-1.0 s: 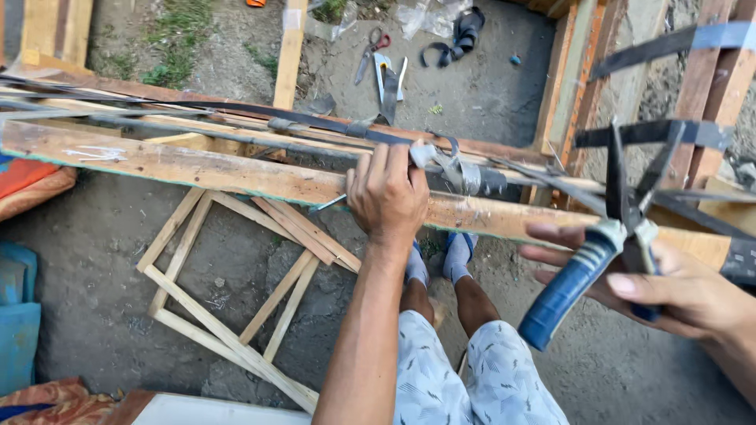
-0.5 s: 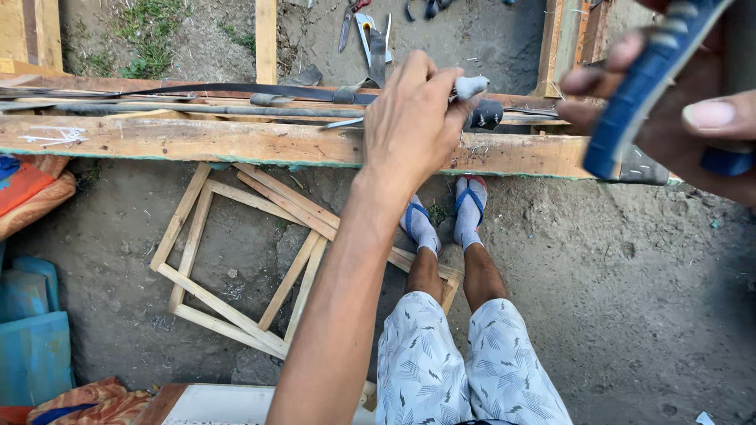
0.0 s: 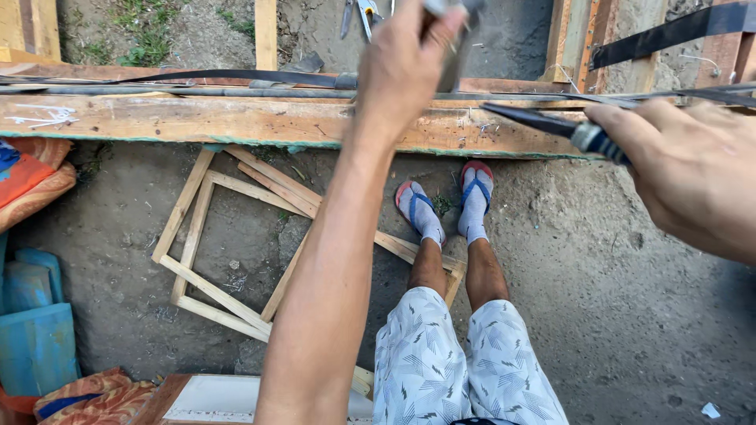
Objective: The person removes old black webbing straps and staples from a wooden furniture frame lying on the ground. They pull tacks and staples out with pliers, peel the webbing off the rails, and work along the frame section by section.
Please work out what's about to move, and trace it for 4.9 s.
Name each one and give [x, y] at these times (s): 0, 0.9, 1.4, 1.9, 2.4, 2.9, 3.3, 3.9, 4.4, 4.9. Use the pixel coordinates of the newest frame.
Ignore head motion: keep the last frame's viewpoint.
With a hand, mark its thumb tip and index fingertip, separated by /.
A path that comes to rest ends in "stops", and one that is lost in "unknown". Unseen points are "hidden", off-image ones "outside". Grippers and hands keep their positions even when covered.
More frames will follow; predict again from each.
long-nose pliers with blue and grey handles: [581, 133] [501, 204] [502, 225] [502, 223] [479, 229] [477, 207] [470, 233] [469, 238] [468, 231] [472, 219]
hand tool with grey wrapped handle: [444, 24] [435, 17] [444, 23] [442, 27] [439, 28] [437, 28] [439, 24] [440, 28] [436, 30] [429, 28]
left hand: [474, 27]/[456, 25] [462, 7]/outside [471, 17]/[448, 13] [467, 23]/[448, 17] [466, 22]/[449, 20] [465, 19]/[445, 16] [466, 18]/[445, 15] [466, 21]/[446, 18] [464, 24]/[444, 23] [459, 19]/[437, 14]
right hand: [647, 158]/[611, 109] [495, 228]/[486, 217] [497, 264]/[491, 233] [495, 246]/[501, 210] [478, 269]/[465, 236] [466, 218]/[485, 186] [464, 265]/[450, 225] [463, 274]/[445, 233] [461, 265]/[450, 241] [453, 245]/[455, 220]

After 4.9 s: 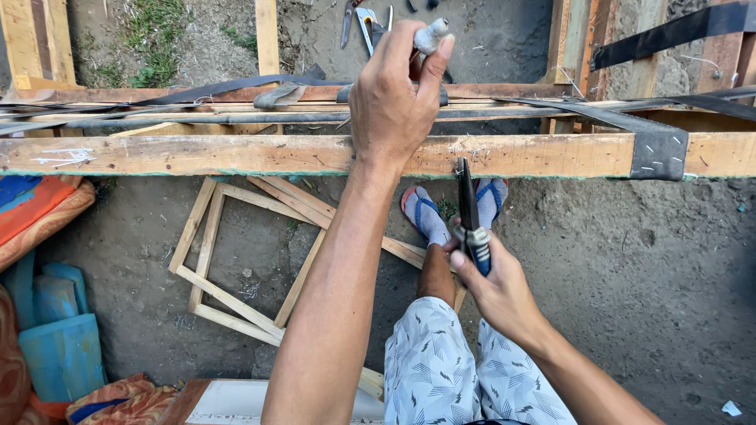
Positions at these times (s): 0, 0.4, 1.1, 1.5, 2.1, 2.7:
long-nose pliers with blue and grey handles: [472, 230] [464, 222] [473, 221] [473, 220] [495, 243] [508, 243]
hand tool with grey wrapped handle: [421, 53] [421, 52] [420, 51] [416, 49] [425, 53] [440, 56]
left hand: [449, 45]/[428, 39] [450, 46]/[430, 40] [449, 44]/[431, 38] [446, 42]/[428, 34] [454, 45]/[434, 38] [465, 52]/[446, 31]
right hand: [454, 256]/[457, 231] [451, 250]/[442, 241] [463, 246]/[439, 238] [449, 241]/[456, 221] [483, 270]/[476, 256] [499, 276]/[497, 259]

